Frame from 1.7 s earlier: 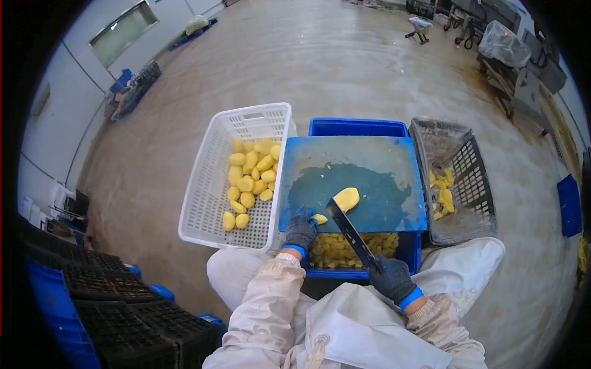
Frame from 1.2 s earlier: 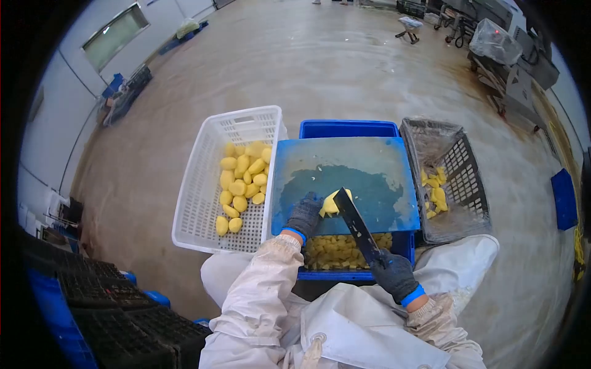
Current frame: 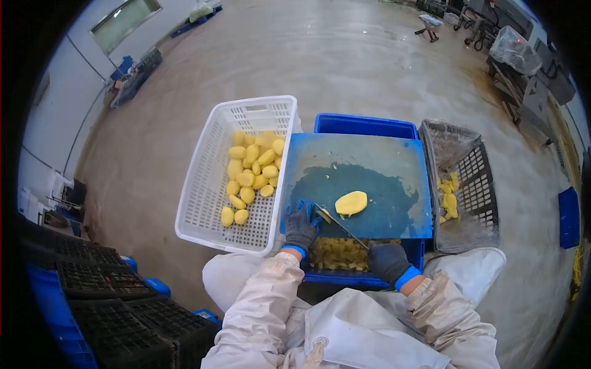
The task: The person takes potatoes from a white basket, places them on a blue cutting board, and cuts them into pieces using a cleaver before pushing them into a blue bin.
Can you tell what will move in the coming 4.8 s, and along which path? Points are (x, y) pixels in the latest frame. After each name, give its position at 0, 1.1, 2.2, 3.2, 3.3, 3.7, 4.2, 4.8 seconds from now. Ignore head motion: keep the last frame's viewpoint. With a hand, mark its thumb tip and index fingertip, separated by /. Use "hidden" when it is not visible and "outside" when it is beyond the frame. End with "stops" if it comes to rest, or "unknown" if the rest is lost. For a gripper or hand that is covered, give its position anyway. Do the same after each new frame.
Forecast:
cleaver: (345, 229) (358, 253) (384, 280) (378, 226) (371, 224) (366, 222) (359, 230) (373, 225)
small potato wedge: (323, 216) (332, 231) hidden hidden hidden hidden hidden hidden
peeled potato half: (351, 203) (351, 203) (351, 203) (343, 210) (342, 210) (343, 210) (339, 213) (356, 204)
left hand: (318, 217)/(314, 209) (332, 237)/(324, 229) (355, 242)/(353, 229) (339, 226)/(332, 202) stops
right hand: (371, 254)/(374, 252) (372, 282)/(377, 279) (425, 300)/(422, 288) (388, 262)/(391, 260) (382, 261)/(385, 260) (378, 252)/(382, 254) (376, 261)/(379, 261) (380, 259)/(385, 256)

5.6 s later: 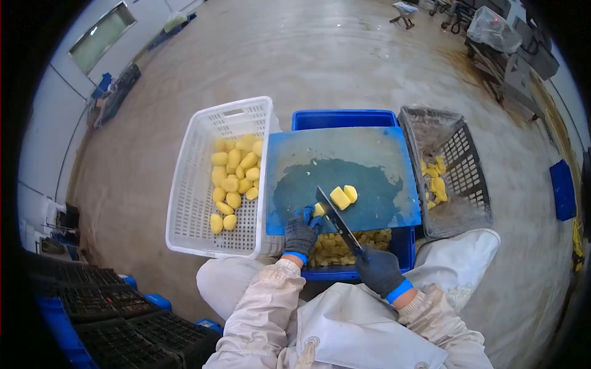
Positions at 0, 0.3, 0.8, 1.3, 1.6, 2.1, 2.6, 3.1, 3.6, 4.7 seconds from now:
cleaver: (340, 224) (338, 224) (344, 226) (397, 213) (394, 216) (353, 226) (353, 228) (363, 219) (387, 212) (337, 232)
peeled potato half: (340, 198) (340, 198) (340, 198) (341, 198) (338, 200) (329, 207) (332, 207) (323, 209) (349, 201) (316, 216)
left hand: (319, 218)/(313, 208) (318, 219)/(312, 210) (319, 217)/(310, 201) (345, 216)/(340, 193) (347, 210)/(336, 186) (337, 221)/(322, 190) (338, 220)/(318, 189) (331, 220)/(312, 192) (363, 174)/(351, 154) (316, 220)/(310, 217)
right hand: (358, 257)/(364, 255) (357, 258)/(363, 256) (362, 260)/(366, 255) (401, 252)/(399, 247) (399, 252)/(398, 247) (375, 256)/(378, 255) (376, 256)/(377, 252) (379, 248)/(380, 248) (389, 246)/(388, 246) (355, 265)/(361, 265)

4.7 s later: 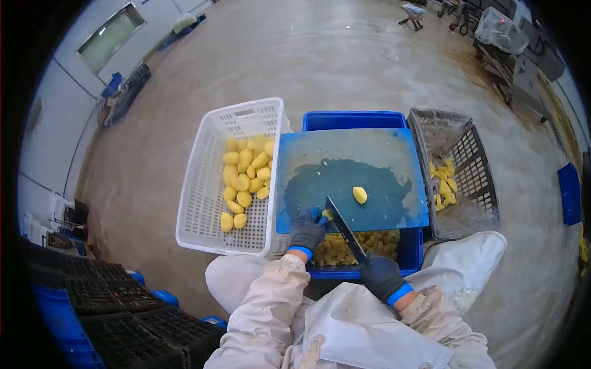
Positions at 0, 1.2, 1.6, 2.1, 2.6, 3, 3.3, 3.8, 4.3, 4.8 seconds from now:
cleaver: (346, 232) (399, 211) (377, 220) (351, 230) (356, 223) (370, 228) (363, 234) (392, 215) (388, 193) (392, 189)
potato end piece: (359, 195) (336, 210) (331, 216) (328, 214) (328, 215) (342, 213) (338, 215) (363, 229) hidden hidden
left hand: (325, 219)/(320, 216) (336, 208)/(336, 209) (328, 211)/(323, 199) (323, 214)/(323, 214) (317, 211)/(315, 203) (339, 221)/(337, 208) (338, 223)/(333, 213) (357, 237)/(360, 223) (226, 206)/(227, 207) (239, 205)/(238, 213)
right hand: (363, 264)/(369, 264) (403, 249)/(403, 245) (390, 255)/(392, 251) (369, 262)/(373, 258) (374, 261)/(377, 257) (383, 265)/(387, 262) (378, 268)/(381, 265) (400, 252)/(400, 242) (397, 221)/(403, 213) (393, 223)/(399, 220)

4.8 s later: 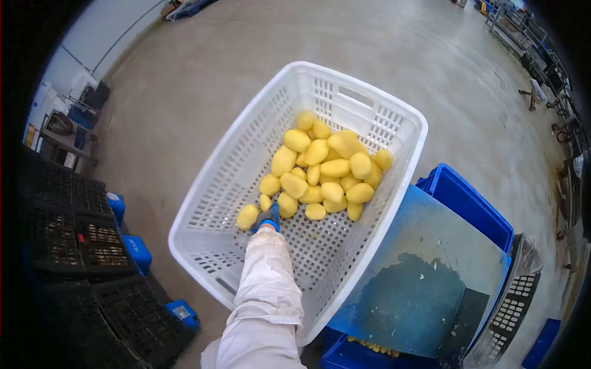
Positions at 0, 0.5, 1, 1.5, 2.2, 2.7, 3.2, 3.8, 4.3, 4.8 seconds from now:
cleaver: (464, 325) (459, 329) (465, 327) outside (495, 368) (505, 344) (507, 352) (501, 364) outside outside
long peeled potato: hidden (267, 205) (431, 295) (444, 329) (445, 334) stops
small potato chunk: hidden hidden hidden hidden hidden hidden hidden (426, 367) (415, 340) (406, 351)
left hand: (275, 204)/(267, 210) (276, 203)/(277, 206) (420, 311)/(413, 282) (438, 334)/(444, 305) outside/(416, 368) (414, 331)/(417, 323) (407, 357)/(407, 351) outside/(433, 358) (412, 344)/(424, 336) (393, 354)/(400, 344)
right hand: (444, 363)/(448, 356) (443, 366)/(445, 356) (444, 361)/(447, 357) outside outside outside outside outside outside outside

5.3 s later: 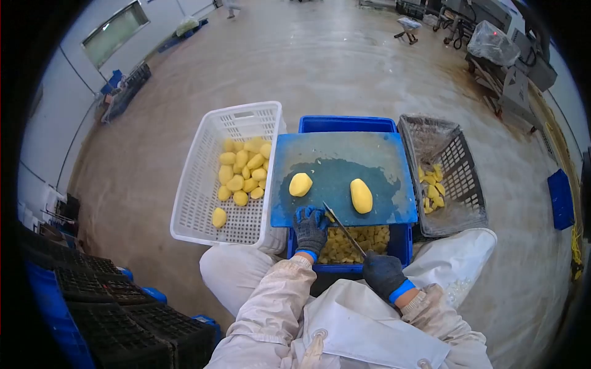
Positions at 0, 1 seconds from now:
cleaver: (346, 232) (430, 206)
left hand: (325, 220)/(322, 214) (379, 212)/(373, 185)
right hand: (366, 261)/(369, 260) (420, 241)/(420, 237)

